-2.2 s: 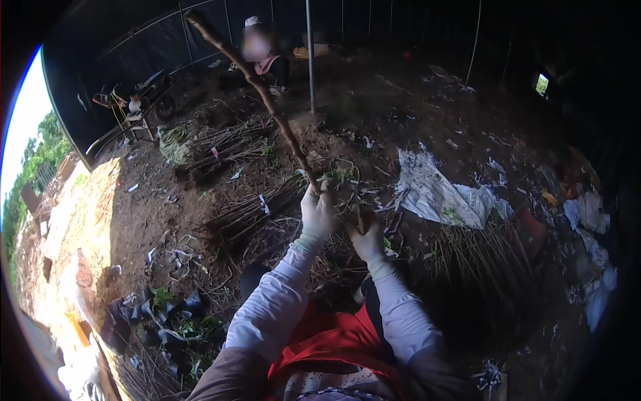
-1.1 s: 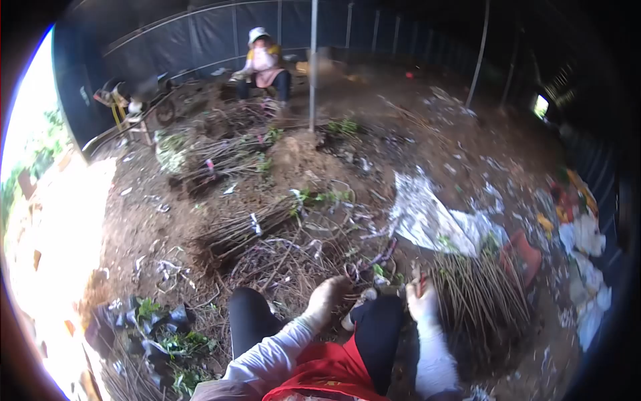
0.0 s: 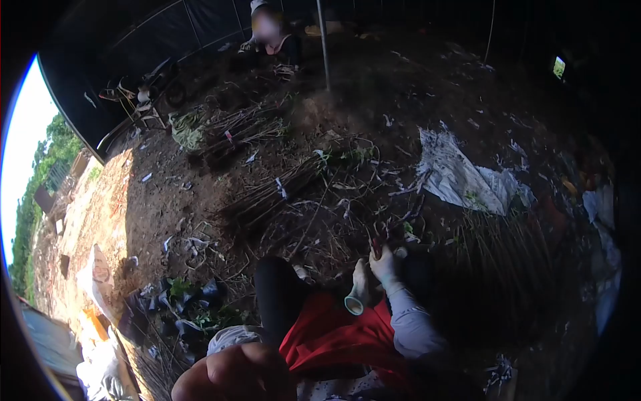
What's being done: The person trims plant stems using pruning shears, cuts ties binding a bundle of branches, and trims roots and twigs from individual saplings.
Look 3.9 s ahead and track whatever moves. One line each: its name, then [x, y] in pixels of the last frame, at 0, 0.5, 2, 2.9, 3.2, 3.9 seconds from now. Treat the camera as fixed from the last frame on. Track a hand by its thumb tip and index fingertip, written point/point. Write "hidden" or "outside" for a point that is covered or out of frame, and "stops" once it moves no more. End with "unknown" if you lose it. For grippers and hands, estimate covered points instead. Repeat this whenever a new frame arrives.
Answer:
left hand: outside outside outside outside outside [305, 328]/[291, 321]
right hand: [372, 251]/[379, 248] [372, 254]/[378, 253] [370, 259]/[376, 258] stops

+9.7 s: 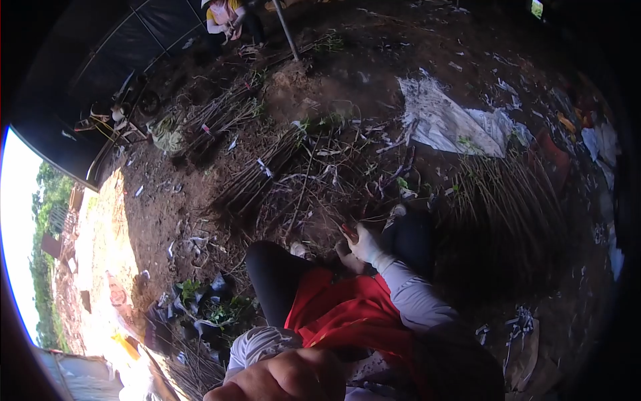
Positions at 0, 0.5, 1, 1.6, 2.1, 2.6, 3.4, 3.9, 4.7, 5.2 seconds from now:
orange-handled pruning shears: [349, 231] [348, 230] [348, 232] [349, 232] [349, 231] [368, 216] [375, 214] [346, 242] [353, 246] [346, 261]
white work glove with green cuff: [350, 258] [349, 256] [349, 257] [348, 257] [349, 257] [340, 265] [315, 249] [329, 242] [338, 252] hidden
left hand: outside outside outside outside [308, 274]/[296, 230] [316, 246]/[329, 244] [296, 249]/[293, 243] [322, 246]/[321, 239] [340, 256]/[334, 252] [341, 256]/[348, 255]
right hand: [347, 237]/[356, 235] [347, 237]/[356, 235] [348, 237]/[357, 234] [348, 238]/[357, 234] [349, 238]/[357, 233] [354, 229]/[358, 235] [361, 220]/[363, 223] [336, 252]/[343, 248] [347, 257]/[352, 250] [346, 268]/[352, 258]

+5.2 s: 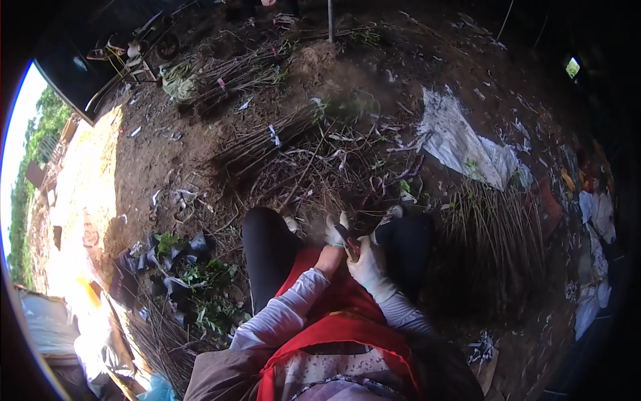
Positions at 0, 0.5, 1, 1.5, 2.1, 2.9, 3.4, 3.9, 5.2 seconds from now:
orange-handled pruning shears: [352, 246] [370, 242] [363, 242] [348, 248] [334, 242] [339, 251] [338, 241] [365, 182] [340, 178]
long slender sapling with roots: [307, 169] [307, 169] [307, 169] [307, 169] [307, 169] [307, 169] [307, 169] [307, 169] [286, 170]
left hand: [342, 241]/[348, 241] [350, 246]/[353, 253] [345, 248]/[351, 261] [332, 202]/[342, 193] [317, 168]/[336, 157] [351, 223]/[352, 211] [353, 231]/[358, 228] [342, 203]/[343, 192] [251, 185]/[248, 184]
right hand: [349, 253]/[358, 245] [358, 250]/[368, 244] [356, 248]/[365, 243] [341, 250]/[345, 244] [323, 249]/[327, 245] [329, 256]/[332, 253] [337, 252]/[341, 246] [351, 197]/[353, 197] [338, 184]/[339, 171]

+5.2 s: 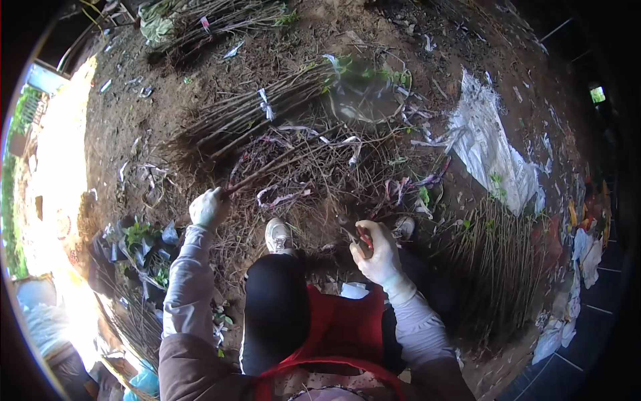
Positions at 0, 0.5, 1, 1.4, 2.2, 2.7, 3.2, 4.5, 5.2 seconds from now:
orange-handled pruning shears: [362, 238] [384, 295] [412, 330] [399, 341] [404, 326] [388, 336] [387, 332] [393, 342] [423, 300]
long slender sapling with roots: [278, 163] [17, 236] hidden outside outside outside outside outside hidden
left hand: [227, 198]/[222, 194] [59, 162]/[75, 140] [179, 337]/[258, 315] [228, 344]/[280, 326] [177, 310]/[225, 304] [187, 323]/[234, 320] [209, 338]/[262, 328] [224, 342]/[258, 354] [173, 320]/[197, 337]
right hand: [356, 244]/[361, 227] [378, 302]/[385, 288] [403, 334]/[424, 323] [388, 346]/[402, 341] [392, 335]/[399, 325] [380, 346]/[392, 337] [379, 341]/[393, 331] [372, 349]/[378, 342] [400, 306]/[406, 302]

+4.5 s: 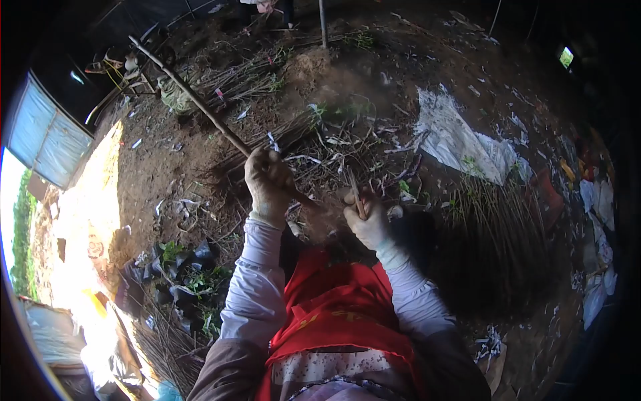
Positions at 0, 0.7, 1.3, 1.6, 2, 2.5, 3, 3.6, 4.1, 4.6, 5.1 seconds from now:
orange-handled pruning shears: [359, 200] [385, 195] [411, 172] [456, 164] [502, 184] [485, 182] [527, 172] [526, 167] [431, 210] [359, 222] [379, 201]
long slender sapling with roots: [235, 141] [201, 150] [197, 162] [201, 161] [204, 163] [202, 163] [208, 166] [204, 165] [204, 163] [209, 151] [206, 150]
left hand: [257, 148]/[270, 157] [234, 157]/[242, 165] [228, 163]/[238, 165] [234, 162]/[244, 166] [234, 163]/[246, 166] [236, 167]/[247, 169] [238, 166]/[247, 170] [231, 165]/[240, 168] [230, 159]/[242, 159] [211, 133]/[215, 138] [229, 138]/[237, 136]
right hand: [348, 211]/[348, 201] [371, 206]/[373, 200] [394, 176]/[403, 163] [432, 163]/[434, 157] [483, 171]/[480, 163] [463, 177]/[461, 168] [502, 158]/[498, 146] [510, 165]/[507, 147] [415, 214]/[416, 194] [346, 234]/[352, 218] [363, 205]/[370, 197]

